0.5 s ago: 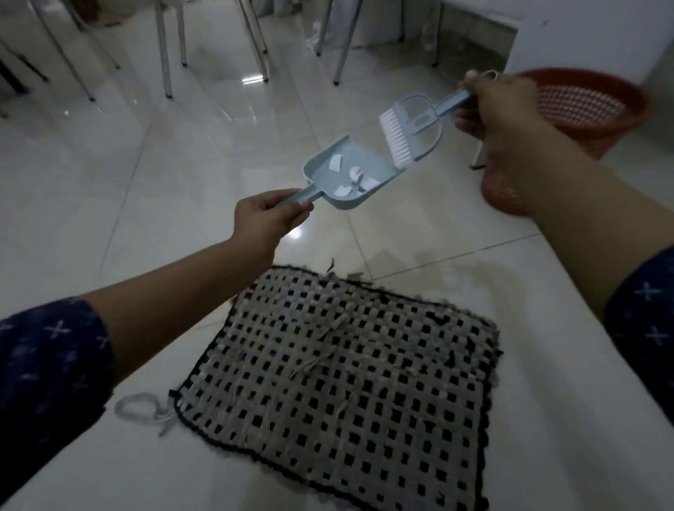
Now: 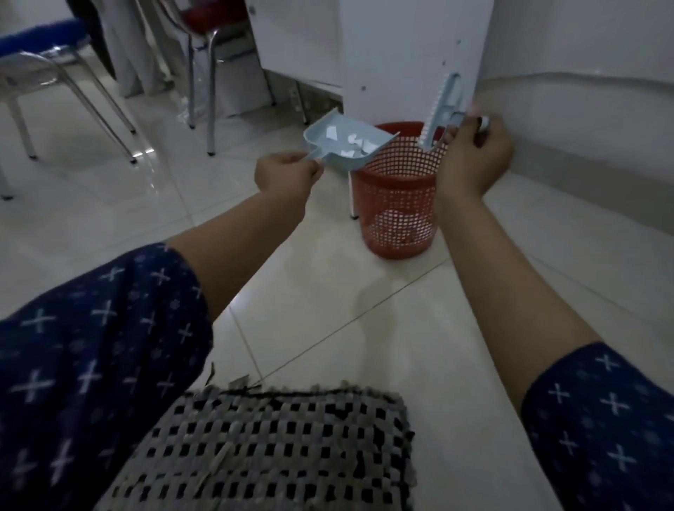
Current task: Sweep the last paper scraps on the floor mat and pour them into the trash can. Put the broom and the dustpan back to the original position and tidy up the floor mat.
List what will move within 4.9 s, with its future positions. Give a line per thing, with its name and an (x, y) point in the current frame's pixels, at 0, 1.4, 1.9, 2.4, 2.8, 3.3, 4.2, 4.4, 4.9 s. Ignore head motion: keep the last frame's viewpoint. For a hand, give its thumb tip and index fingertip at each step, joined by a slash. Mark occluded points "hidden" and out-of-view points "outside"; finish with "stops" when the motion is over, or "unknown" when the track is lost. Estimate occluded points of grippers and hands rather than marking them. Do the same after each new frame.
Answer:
light blue dustpan: (345, 142) (373, 127) (333, 155) (316, 186) (302, 243) (335, 262) (337, 267) stops
small light blue hand brush: (442, 113) (370, 131) (326, 163) (306, 196) (299, 250) (337, 268) stops
gray and black woven floor mat: (269, 464) (269, 464) (269, 464) (269, 464) (269, 464) (269, 464) (269, 464) (269, 464) outside
left hand: (323, 166)/(317, 159) (340, 177)/(341, 167) (289, 191)/(306, 187) (280, 235)/(293, 225) (286, 286)/(290, 273) (314, 292)/(306, 292) (331, 292)/(333, 285) (331, 294)/(329, 288) (244, 399)/(207, 380)
right hand: (471, 119)/(458, 122) (343, 167)/(342, 143) (305, 210)/(296, 186) (308, 213)/(298, 207) (300, 272)/(308, 285) (341, 286)/(345, 298) (366, 278)/(362, 272) (355, 278)/(361, 271) (324, 473)/(294, 430)

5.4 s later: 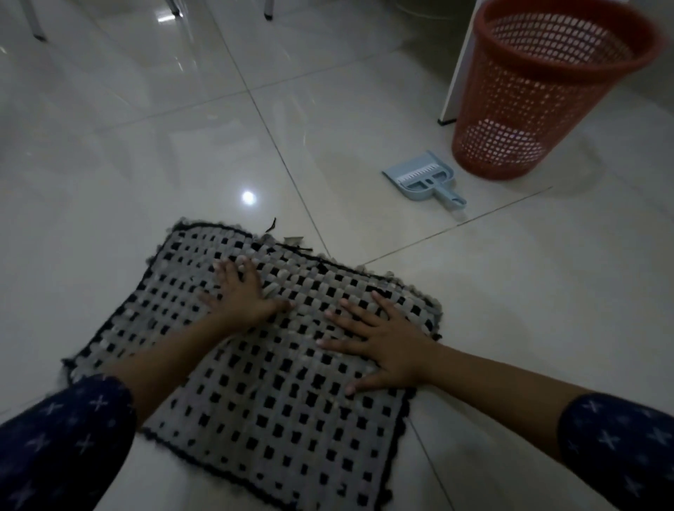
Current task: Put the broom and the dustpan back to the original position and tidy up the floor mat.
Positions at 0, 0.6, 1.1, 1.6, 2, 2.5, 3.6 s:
gray and black woven floor mat: (269, 363) (208, 233) (203, 199) (196, 192) (198, 198) (203, 192) (208, 191)
left hand: (288, 292)/(238, 252) (240, 195)/(223, 166) (239, 180)/(232, 146) (239, 179)/(231, 146) (242, 172)/(233, 146) (269, 153)/(251, 130) (267, 151)/(246, 125)
right hand: (340, 383)/(313, 332) (219, 263)/(230, 224) (202, 232)/(229, 197) (204, 238)/(230, 203) (214, 244)/(238, 213) (226, 228)/(245, 195) (228, 230)/(247, 196)

